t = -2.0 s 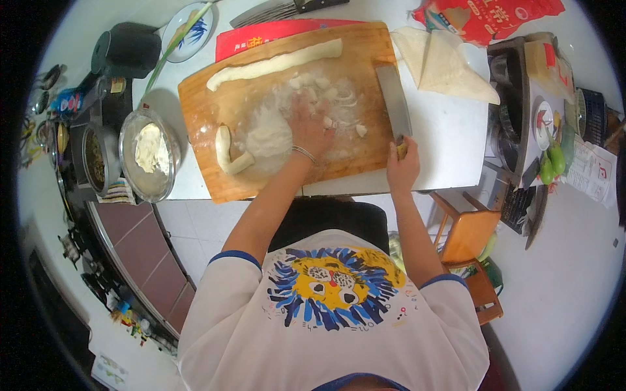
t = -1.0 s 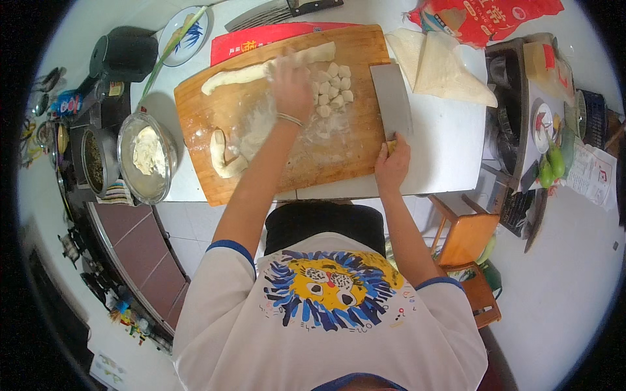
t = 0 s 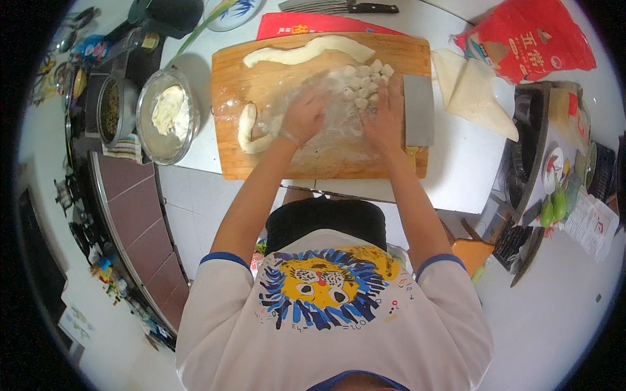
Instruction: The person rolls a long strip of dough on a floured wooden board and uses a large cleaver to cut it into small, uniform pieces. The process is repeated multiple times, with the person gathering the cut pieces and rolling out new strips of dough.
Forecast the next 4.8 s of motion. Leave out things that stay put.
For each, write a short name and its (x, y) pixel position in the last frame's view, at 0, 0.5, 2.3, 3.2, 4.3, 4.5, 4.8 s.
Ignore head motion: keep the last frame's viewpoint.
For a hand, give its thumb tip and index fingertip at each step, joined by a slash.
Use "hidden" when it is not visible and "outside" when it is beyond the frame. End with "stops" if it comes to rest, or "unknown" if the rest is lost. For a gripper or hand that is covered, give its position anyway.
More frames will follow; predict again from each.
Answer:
shorter dough strip: (246, 139) (246, 143) (280, 153) (277, 136) (279, 154) (280, 150) (280, 134)
left hand: (318, 110)/(333, 93) (248, 129)/(256, 114) (278, 145)/(271, 121) (271, 105)/(265, 84) (270, 153)/(269, 129) (265, 133)/(260, 112) (265, 103)/(258, 84)
right hand: (361, 109)/(378, 80) (269, 155)/(262, 141) (313, 148)/(317, 125) (324, 116)/(333, 93) (320, 149)/(323, 127) (329, 142)/(334, 122) (338, 116)/(345, 96)

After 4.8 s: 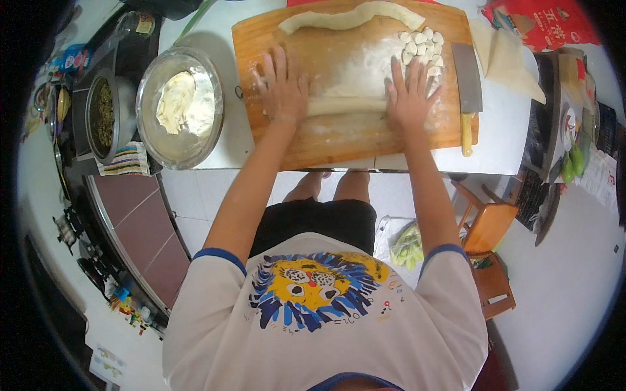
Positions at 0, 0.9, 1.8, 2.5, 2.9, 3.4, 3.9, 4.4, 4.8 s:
shorter dough strip: (346, 105) (345, 119) (345, 123) (345, 106) (344, 102) (341, 98) (343, 112) (345, 119) (348, 102)
left hand: (304, 77)/(294, 55) (341, 116)/(344, 89) (309, 118)/(301, 92) (293, 87)/(283, 63) (337, 79)/(332, 54) (310, 69)/(296, 46) (297, 93)/(286, 67) (293, 107)/(285, 82) (323, 92)/(322, 66)
right hand: (392, 86)/(399, 64) (345, 111)/(347, 87) (382, 118)/(386, 98) (395, 96)/(403, 74) (347, 80)/(354, 57) (369, 84)/(372, 62) (386, 106)/(390, 83) (395, 114)/(405, 92) (438, 100)/(459, 87)

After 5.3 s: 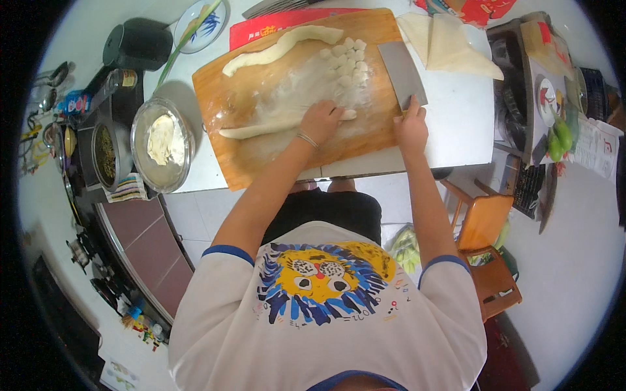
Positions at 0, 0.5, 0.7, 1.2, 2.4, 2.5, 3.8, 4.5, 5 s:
cleaver with wooden handle: (404, 80) (363, 122) (360, 127) (354, 129) (333, 107) (332, 105) (313, 106) (305, 112) (305, 119)
shorter dough strip: (288, 123) (289, 123) (289, 124) (285, 126) (273, 127) (273, 127) (265, 130) (262, 133) (260, 134)
left hand: (338, 123)/(341, 111) (337, 121)/(335, 110) (338, 121)/(335, 110) (338, 123)/(335, 112) (324, 120)/(324, 111) (323, 124)/(324, 114) (312, 122)/(309, 116) (302, 133)/(304, 127) (300, 134)/(299, 128)
right hand: (402, 118)/(414, 98) (372, 157)/(373, 146) (368, 161)/(369, 149) (365, 163)/(368, 155) (348, 144)/(355, 136) (347, 141)/(354, 133) (328, 148)/(335, 142) (321, 154)/(328, 149) (317, 149)/(325, 143)

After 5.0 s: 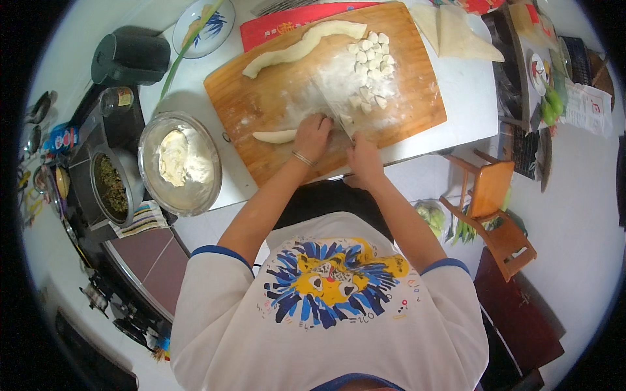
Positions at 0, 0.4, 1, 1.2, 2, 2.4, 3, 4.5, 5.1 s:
cleaver with wooden handle: (335, 115) (326, 113) (330, 96) (327, 102) (321, 102) (314, 122) (317, 126) (296, 117) (304, 137)
shorter dough strip: (288, 136) (281, 136) (285, 142) (293, 144) (284, 145) (283, 145) (294, 153) (295, 147) (297, 146)
left hand: (330, 131)/(329, 125) (323, 128)/(319, 119) (320, 136)/(322, 126) (328, 134)/(328, 127) (315, 136)/(310, 132) (314, 135)/(311, 131) (318, 143)/(317, 137) (301, 152)/(296, 142) (308, 146)/(307, 139)
right hand: (348, 143)/(354, 136) (344, 148)/(349, 142) (344, 129)/(349, 123) (350, 140)/(354, 134) (340, 137)/(344, 133) (337, 151)/(341, 144) (340, 154)/(344, 147) (322, 142)/(326, 137) (329, 163)/(332, 154)

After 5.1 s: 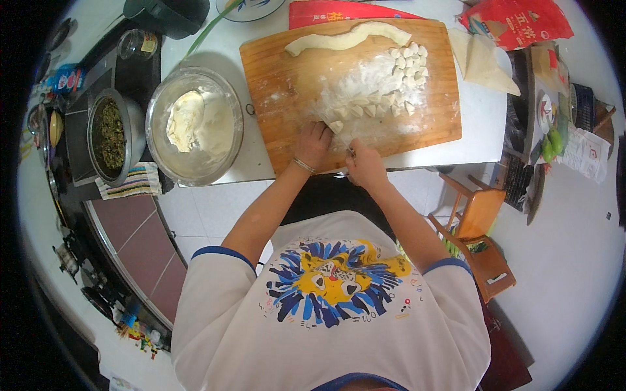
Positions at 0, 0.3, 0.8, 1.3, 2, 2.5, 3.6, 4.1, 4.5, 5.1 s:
cleaver with wooden handle: (328, 127) (322, 117) (319, 129) (310, 111) (316, 139) (302, 115) (443, 94) stops
second batch of small dough pieces: (375, 109) (375, 109) (375, 109) (375, 109) (375, 109) (375, 109) (375, 109) (375, 109) (375, 109) (315, 100)
left hand: (330, 136)/(330, 130) (325, 140)/(325, 133) (317, 134)/(313, 128) (316, 142)/(315, 136) (319, 148)/(319, 134) (316, 151)/(313, 141) (220, 119)/(211, 114) (218, 112)/(217, 107) (373, 105)/(374, 97) (344, 131)/(327, 107)
right hand: (348, 157)/(353, 149) (343, 142)/(347, 139) (341, 155)/(346, 148) (325, 131)/(331, 125) (339, 167)/(345, 161) (323, 145)/(328, 137) (435, 120)/(448, 115) (438, 117)/(449, 112) (405, 119)/(412, 102) (359, 104)/(352, 84)

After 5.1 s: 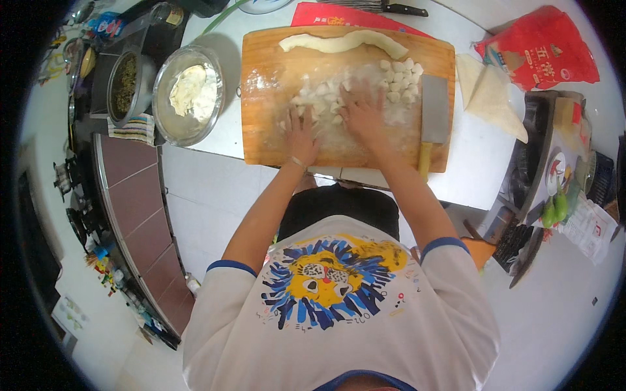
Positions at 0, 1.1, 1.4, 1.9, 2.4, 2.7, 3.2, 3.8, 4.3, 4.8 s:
cleaver with wooden handle: (433, 118) (433, 118) (433, 114) (444, 105) stops
long wavy dough strip: (343, 43) (343, 43) (343, 43) (343, 43) (341, 40) (307, 61) (288, 96) (302, 121) (319, 111) (321, 122)
pile of small dough pieces: (400, 80) (400, 80) (400, 80) (406, 82) (403, 82) (401, 74) (403, 78) (401, 74) (397, 64) (397, 64)
second batch of small dough pieces: (326, 103) (376, 99) (383, 100) (392, 92) hidden hidden hidden hidden hidden hidden
left hand: (323, 133)/(310, 106) (371, 123)/(372, 93) (353, 124)/(352, 93) (395, 107)/(402, 80) (342, 48)/(341, 30) (302, 75)/(296, 59) (300, 100)/(292, 81) (334, 113)/(316, 97) (349, 108)/(342, 93) (346, 122)/(349, 108)
right hand: (342, 111)/(338, 89) (383, 127)/(382, 104) (414, 143)/(428, 123) (428, 131)/(440, 116) (373, 134)/(378, 105) (387, 92)/(389, 69) (343, 106)/(339, 86) (395, 104)/(415, 85) (362, 122)/(371, 104) (404, 96)/(412, 86)

